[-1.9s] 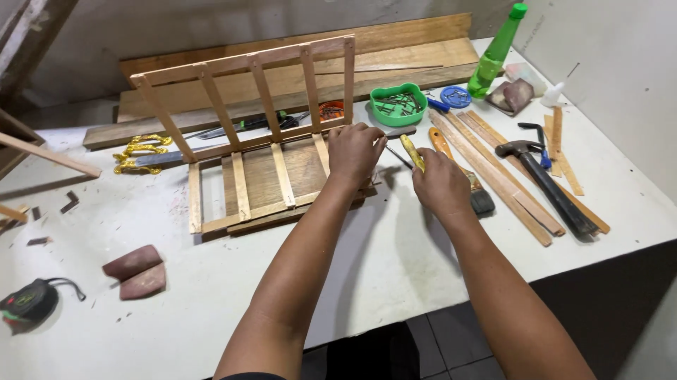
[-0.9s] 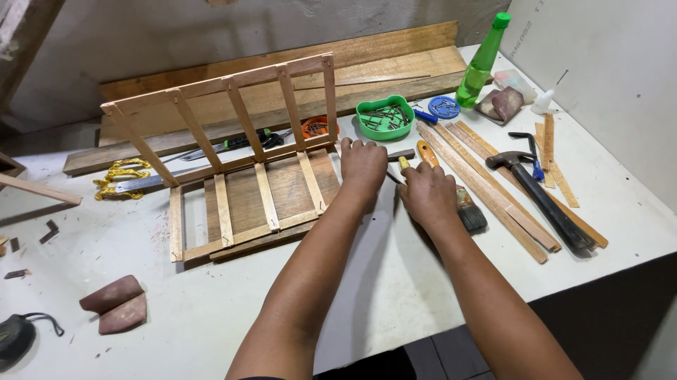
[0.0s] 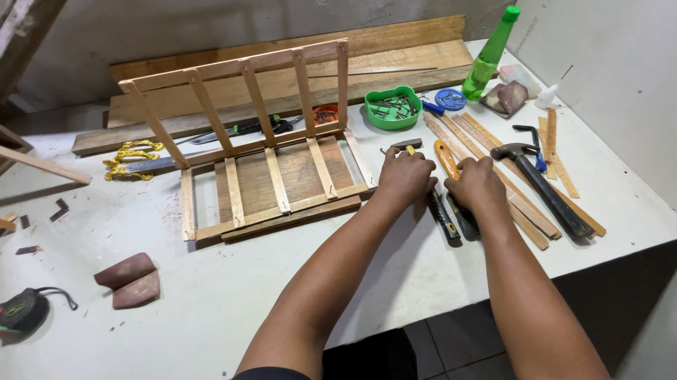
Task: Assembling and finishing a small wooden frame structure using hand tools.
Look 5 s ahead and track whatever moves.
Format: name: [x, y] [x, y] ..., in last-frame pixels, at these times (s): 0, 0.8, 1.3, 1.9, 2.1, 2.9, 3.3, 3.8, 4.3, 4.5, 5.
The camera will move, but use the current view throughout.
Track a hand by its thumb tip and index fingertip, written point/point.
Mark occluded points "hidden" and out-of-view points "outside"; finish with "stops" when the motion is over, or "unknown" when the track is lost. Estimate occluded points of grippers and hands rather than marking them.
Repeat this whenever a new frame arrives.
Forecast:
paintbrush with orange handle: [458, 185] [275, 115] [242, 142] [285, 142] [266, 152] [252, 180] [295, 157] [259, 169] [265, 171] [258, 165] [269, 147]
left hand: [432, 182]/[428, 175] [246, 123]/[243, 113] [195, 126]/[176, 110] [217, 142]/[214, 134] [219, 148]/[218, 135] [225, 149]/[221, 140] [221, 152]/[222, 143] stops
right hand: [447, 183]/[463, 167] [255, 121]/[265, 114] [221, 144]/[225, 135] [266, 143]/[272, 135] [247, 150]/[260, 146] [231, 180]/[236, 172] [268, 154]/[274, 149] [236, 170]/[241, 164] [242, 172]/[250, 168] [233, 165]/[242, 163] [246, 141]/[256, 141]

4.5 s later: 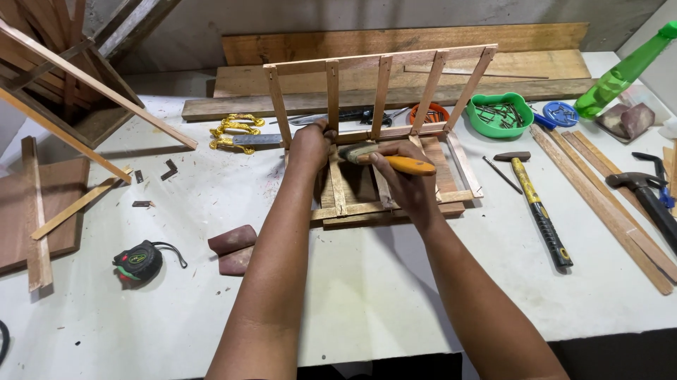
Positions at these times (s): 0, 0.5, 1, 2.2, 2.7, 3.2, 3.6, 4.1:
paintbrush with orange handle: [385, 159] [393, 141] [421, 142] [421, 147] [442, 138] [428, 151] [427, 151] [419, 154]
left hand: [329, 138]/[331, 128] [330, 135]/[331, 127] [330, 135]/[331, 126] [331, 136]/[333, 128] [333, 131]/[335, 128] [340, 128]/[335, 127] [340, 128]/[333, 125] [334, 132]/[330, 123]
right hand: [373, 157]/[378, 156] [384, 134]/[390, 135] [406, 138]/[413, 136] [413, 143]/[420, 144] [428, 135]/[435, 135] [413, 151]/[422, 141] [410, 153]/[420, 143] [408, 161]/[407, 149]

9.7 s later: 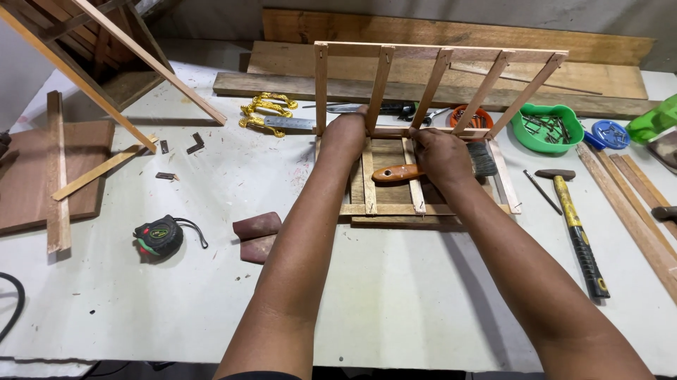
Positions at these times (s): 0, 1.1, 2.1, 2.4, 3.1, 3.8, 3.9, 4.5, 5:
left hand: [363, 116]/[364, 119] [360, 136]/[366, 125] [343, 141]/[347, 128] [342, 158]/[347, 143] [343, 155]/[349, 142] [350, 152]/[355, 134] [346, 148]/[356, 132] [348, 138]/[354, 133] [345, 146]/[349, 142]
right hand: [413, 142]/[410, 131] [438, 122]/[441, 109] [436, 140]/[422, 130] [434, 155]/[427, 143] [428, 163]/[425, 139] [423, 145]/[425, 131] [427, 147]/[425, 136] [429, 139]/[428, 135] [426, 141]/[425, 138]

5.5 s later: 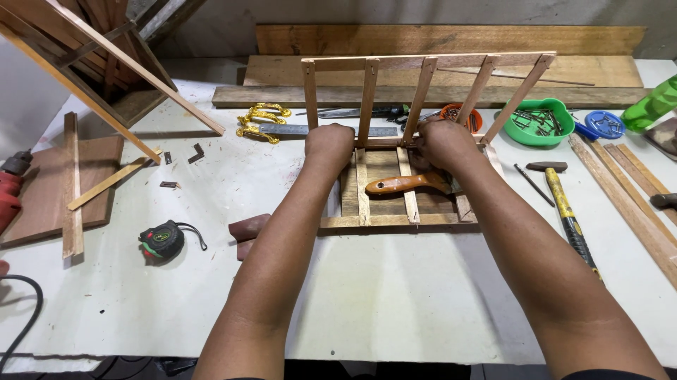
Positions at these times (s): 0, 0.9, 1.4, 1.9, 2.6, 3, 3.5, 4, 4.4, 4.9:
paintbrush with orange handle: [425, 182] [417, 168] [405, 160] [253, 162] [201, 190] [203, 183] stops
left hand: [339, 150]/[343, 146] [391, 186]/[387, 169] [368, 172]/[374, 160] [196, 185]/[206, 162] [135, 198]/[151, 186] [206, 191]/[208, 181] [240, 224]/[241, 216] [329, 216]/[327, 181] [503, 204]/[505, 181] [561, 197]/[554, 194]
right hand: [419, 141]/[417, 133] [426, 183]/[415, 159] [413, 164]/[404, 155] [239, 173]/[232, 166] [181, 197]/[174, 189] [220, 200]/[215, 186] [254, 231]/[256, 216] [331, 208]/[332, 196] [505, 209]/[509, 190] [590, 216]/[584, 200]

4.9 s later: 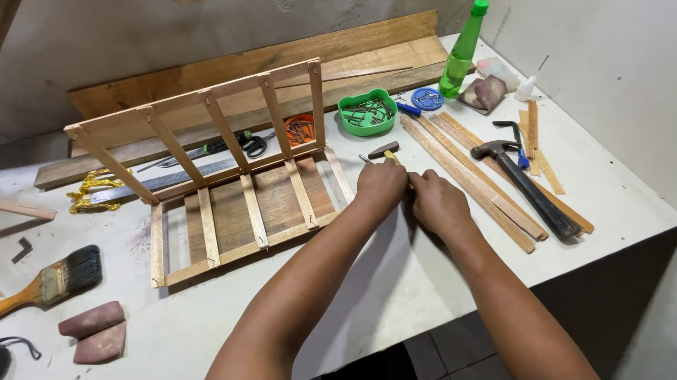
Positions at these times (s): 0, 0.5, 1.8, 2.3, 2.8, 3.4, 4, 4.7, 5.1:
left hand: [398, 183]/[395, 182] [407, 152]/[406, 152] [427, 83]/[427, 84] [416, 103]/[416, 105] [403, 119]/[406, 117] [285, 157]/[271, 148] [278, 159]/[278, 144] stops
right hand: [417, 195]/[411, 182] [429, 155]/[425, 141] [443, 77]/[435, 69] [430, 97]/[433, 97] [408, 112]/[408, 111] [312, 140]/[314, 138] [292, 149]/[296, 145] [291, 151]/[295, 148] [288, 156]/[289, 147]

